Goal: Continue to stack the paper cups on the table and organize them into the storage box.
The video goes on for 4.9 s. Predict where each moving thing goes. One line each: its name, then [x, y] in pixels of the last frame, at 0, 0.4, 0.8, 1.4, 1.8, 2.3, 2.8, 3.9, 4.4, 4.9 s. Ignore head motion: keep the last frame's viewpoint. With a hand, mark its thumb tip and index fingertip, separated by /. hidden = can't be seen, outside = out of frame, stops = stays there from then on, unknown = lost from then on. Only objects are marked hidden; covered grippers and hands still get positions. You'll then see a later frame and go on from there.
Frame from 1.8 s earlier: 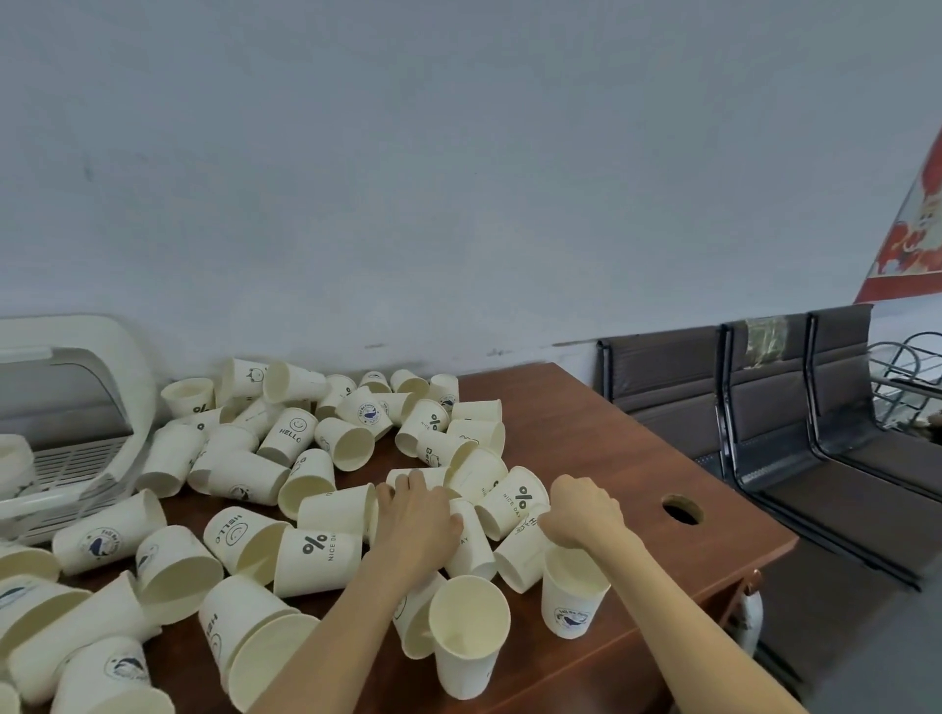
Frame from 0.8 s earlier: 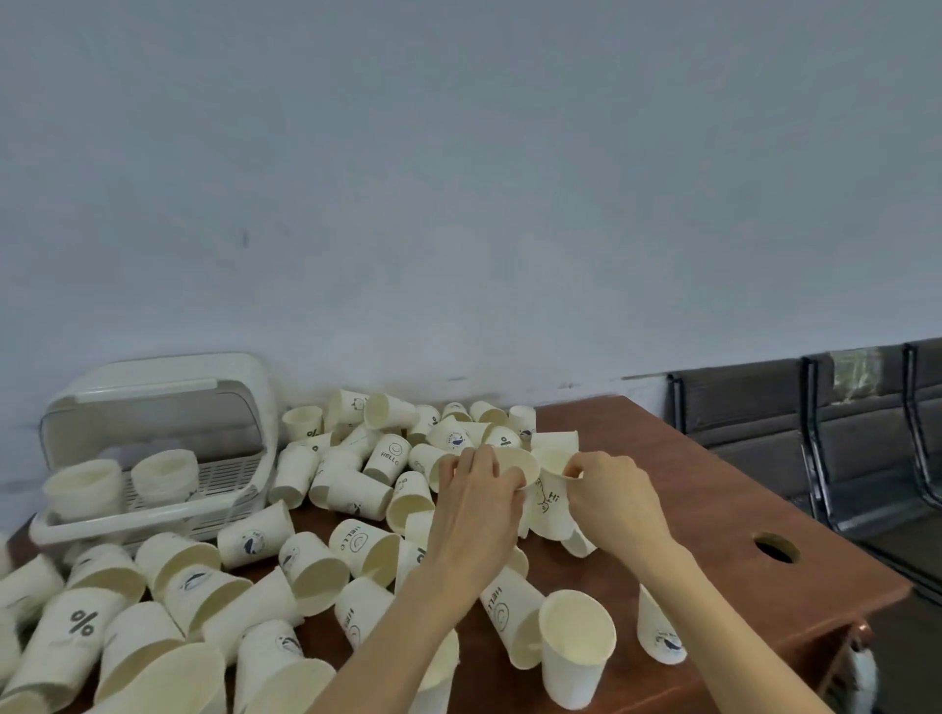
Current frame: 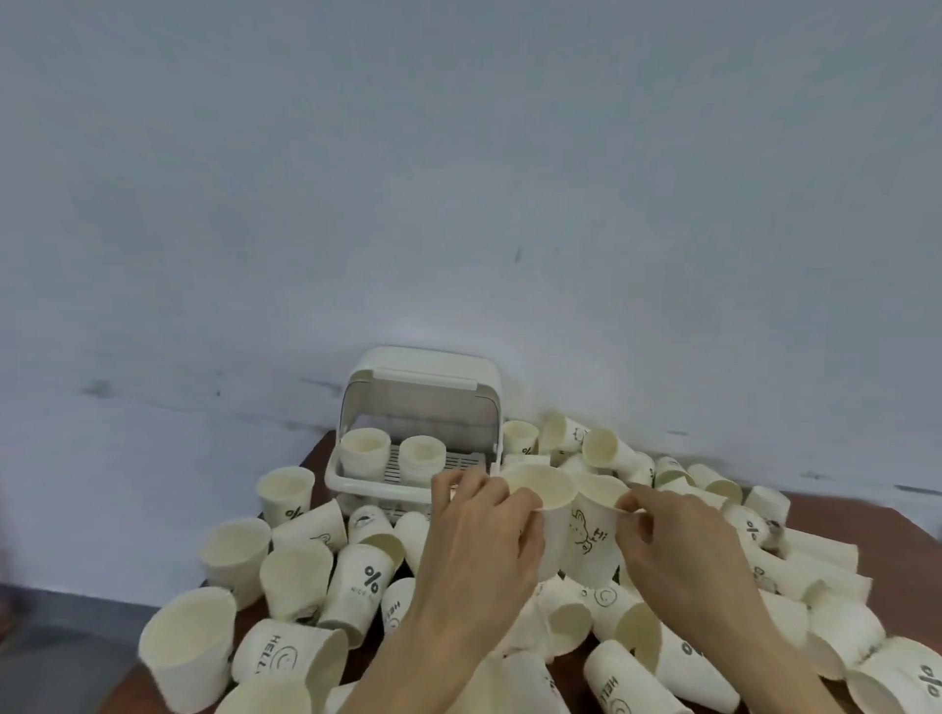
white paper cup: [542, 515] [469, 478] [403, 442] [364, 415] [364, 439] stops
paper cup with bear drawing: [595, 527] [519, 491] [461, 440] [422, 425] [418, 445] [411, 450] [418, 453] stops
paper cup with whale logo: [559, 614] [559, 614] [559, 614] [559, 614] [559, 614] [559, 614] [559, 614] [559, 614] [494, 609] [496, 583]
left hand: [540, 509]/[538, 520] [462, 475]/[462, 482] [391, 432]/[396, 441] [350, 430]/[358, 431] [340, 456]/[355, 441] [356, 464]/[355, 437] [422, 482]/[424, 454] [503, 595]/[514, 569] [478, 570]/[498, 574] [464, 585]/[495, 570]
right hand: [627, 508]/[610, 512] [547, 470]/[535, 466] [481, 427]/[472, 428] [434, 425]/[428, 420] [433, 449]/[427, 448] [425, 461]/[419, 457] [448, 472]/[442, 457] [601, 648]/[586, 601] [552, 600]/[553, 600] [537, 588]/[547, 595]

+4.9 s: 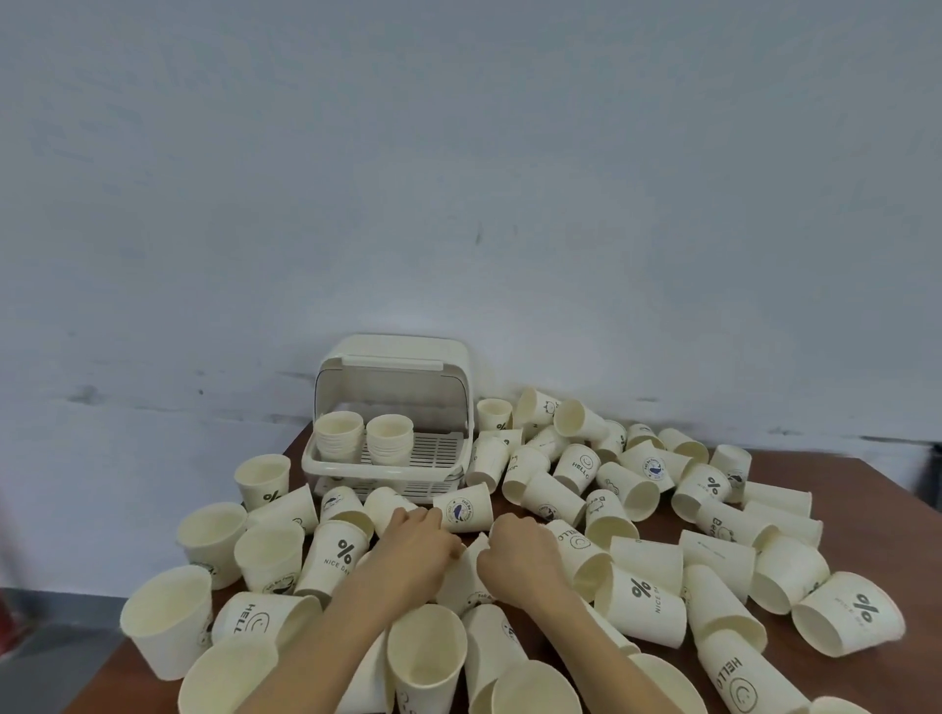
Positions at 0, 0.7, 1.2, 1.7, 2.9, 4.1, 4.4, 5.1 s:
paper cup with whale logo: [456, 546] [461, 516] [422, 490] [373, 412] [344, 431] stops
white paper cup: [467, 576] [503, 496] [486, 490] [434, 434] [390, 432] stops
left hand: [432, 552]/[463, 537] [430, 508]/[442, 494] [404, 463]/[396, 470] [350, 410]/[345, 421] [318, 447]/[326, 432] [516, 488]/[526, 465] [541, 479]/[549, 451] [579, 468]/[574, 459]
right hand: [496, 548]/[501, 553] [529, 496]/[528, 501] [508, 480]/[500, 470] [453, 427]/[448, 425] [408, 432]/[399, 434] [595, 482]/[580, 456] [618, 481]/[602, 458] [667, 487]/[651, 473]

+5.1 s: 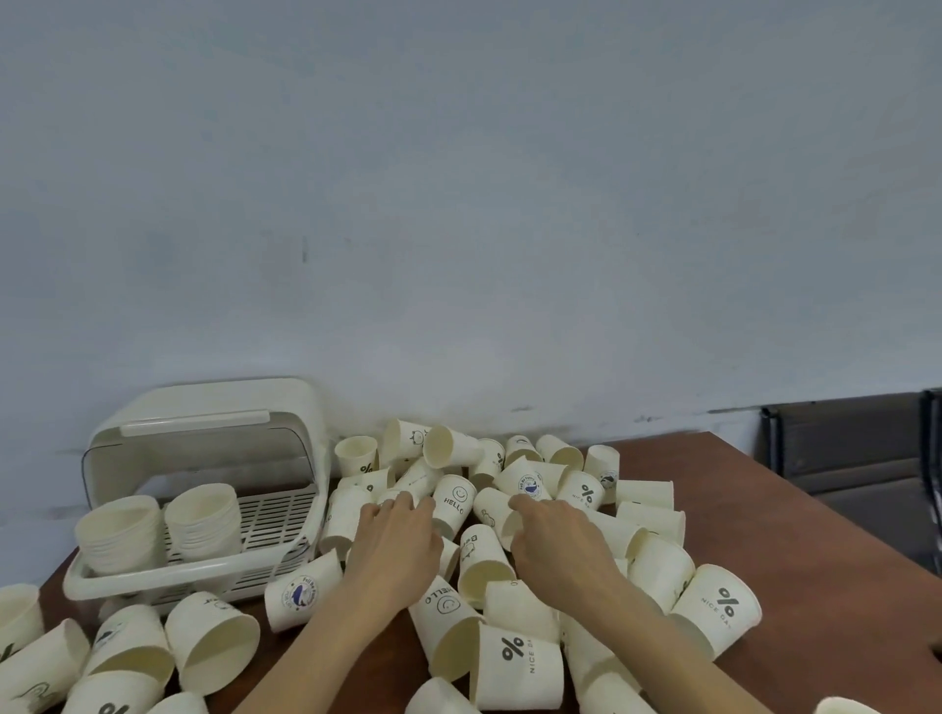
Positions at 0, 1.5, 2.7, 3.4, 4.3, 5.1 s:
white paper cup: [453, 448] [459, 425] [284, 478] [112, 466] [125, 508] [126, 518]
paper cup with whale logo: [524, 483] [524, 477] [365, 508] [222, 462] [201, 508] [204, 508]
left hand: [436, 519]/[433, 505] [454, 424]/[460, 434] [251, 480]/[269, 479] [63, 487]/[91, 490] [57, 536]/[95, 516] [147, 568]/[156, 523]
right hand: [528, 525]/[514, 508] [540, 458]/[527, 451] [392, 490]/[376, 494] [236, 457]/[233, 459] [217, 507]/[204, 508] [231, 558]/[222, 524]

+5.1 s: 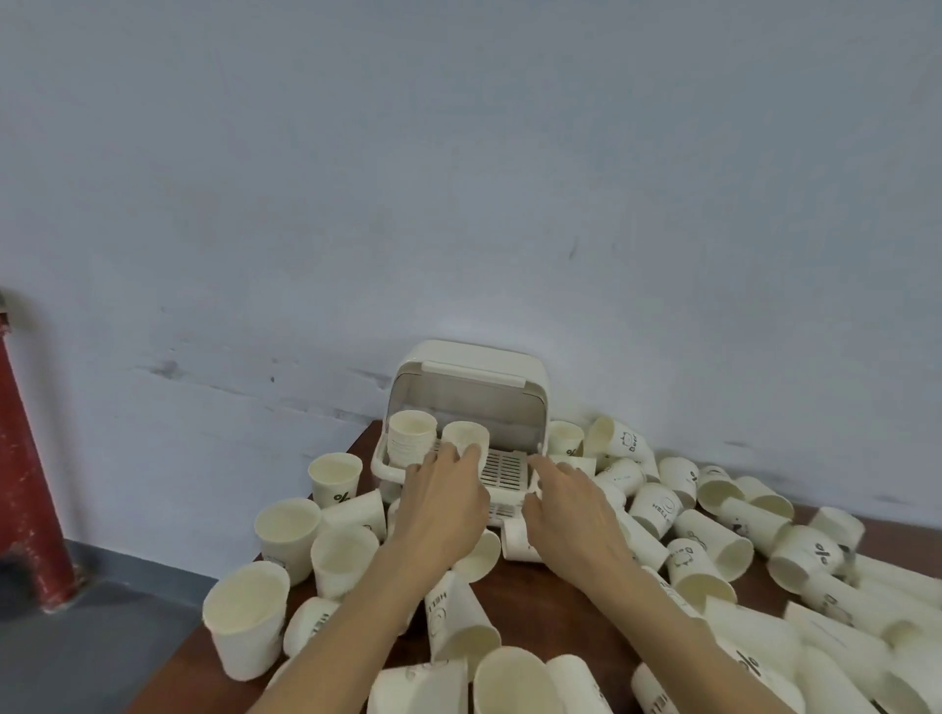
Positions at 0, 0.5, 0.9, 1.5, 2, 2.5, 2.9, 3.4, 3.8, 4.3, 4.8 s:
white paper cup: [751, 636] [751, 636] [751, 636] [751, 636] [769, 640] [788, 645] [761, 585] [691, 527] [580, 496] [458, 418] [414, 400]
white paper cup with print: [836, 648] [836, 648] [836, 648] [836, 648] [836, 648] [819, 621] [819, 561] [734, 497] [623, 467] [521, 424] [474, 410]
left hand: [479, 471]/[479, 441] [597, 590]/[596, 532] [687, 643]/[685, 586] [813, 640]/[815, 601] [802, 640]/[841, 634] [770, 611]/[781, 607] [754, 546]/[750, 549] [682, 487]/[683, 487] [566, 463]/[565, 471] [445, 427]/[447, 438] [390, 425]/[398, 424]
right hand: [537, 486]/[525, 458] [678, 620]/[665, 555] [772, 693]/[751, 620] [923, 710]/[898, 639] outside [870, 636]/[870, 635] [859, 565]/[841, 557] [754, 502]/[746, 504] [649, 470]/[641, 467] [541, 430]/[536, 432] [493, 414]/[490, 414]

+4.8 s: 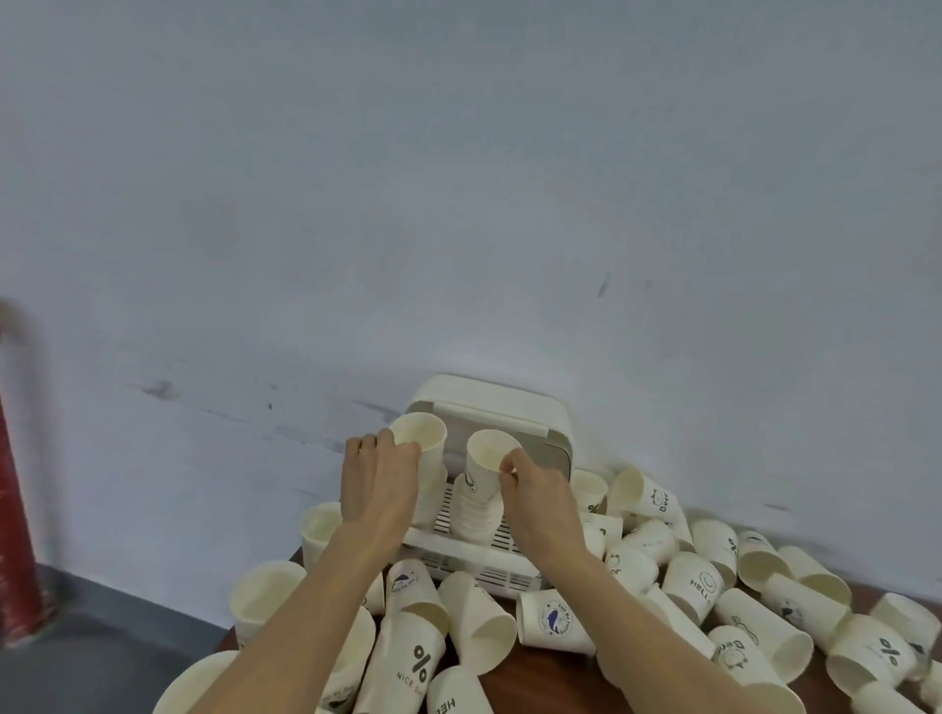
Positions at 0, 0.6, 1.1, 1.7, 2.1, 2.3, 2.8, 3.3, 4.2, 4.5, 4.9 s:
white paper cup: [421, 446] [421, 468] [417, 474] stops
white paper cup with print: [489, 462] [477, 488] stops
paper cup with Dear print: [645, 496] [645, 496] [645, 496] [645, 496] [645, 496] [645, 496] [645, 496] [645, 496] [670, 503] [688, 510] [695, 514]
white paper cup with print: [802, 607] [802, 607] [802, 607] [802, 607] [802, 607] [802, 607] [802, 607] [802, 607] [783, 588] [776, 564] [764, 542]
left hand: [392, 477]/[402, 476] [387, 487]/[402, 470] [448, 513]/[448, 466] [673, 642]/[669, 575] [784, 697]/[780, 628] [828, 693]/[822, 625] [798, 611]/[794, 577] [684, 534]/[673, 518] [655, 501]/[657, 506] [681, 501]/[681, 511] [693, 500]/[694, 505]
right hand: [511, 471]/[506, 469] [497, 497]/[487, 494] [502, 527]/[492, 514] [756, 700]/[748, 617] outside/[856, 688] outside/[869, 676] [881, 674]/[856, 632] [841, 639]/[822, 617] [820, 605]/[828, 599] [819, 569]/[809, 566] [822, 554]/[797, 537]

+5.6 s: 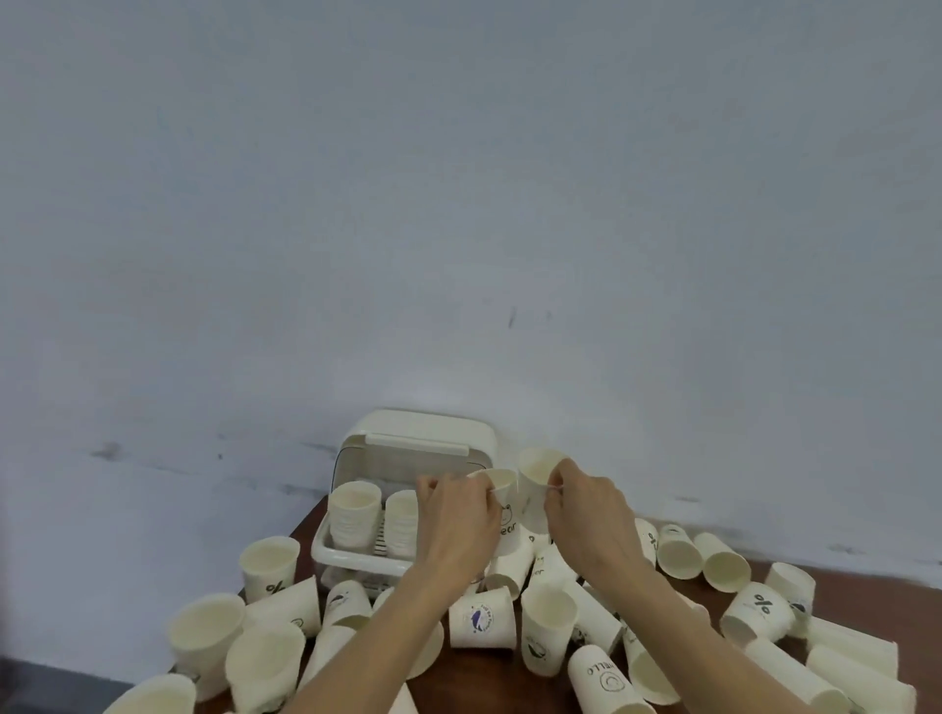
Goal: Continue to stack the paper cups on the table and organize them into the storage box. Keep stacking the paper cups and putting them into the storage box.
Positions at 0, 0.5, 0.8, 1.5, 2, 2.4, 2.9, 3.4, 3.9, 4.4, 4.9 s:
paper cup with Dear print: [497, 505] [392, 463] [353, 457] [359, 497] stops
white paper cup with print: [539, 487] [446, 475] [416, 468] [406, 505] stops
left hand: [487, 480]/[494, 497] [380, 458]/[387, 464] [337, 462]/[346, 471] [321, 512]/[343, 508] [376, 537]/[381, 502] [546, 634]/[545, 578] outside outside outside outside outside
right hand: [561, 484]/[556, 486] [462, 471]/[461, 471] [431, 468]/[431, 469] [422, 509]/[408, 508] [428, 534]/[420, 515] [604, 681]/[596, 608] outside outside outside outside outside

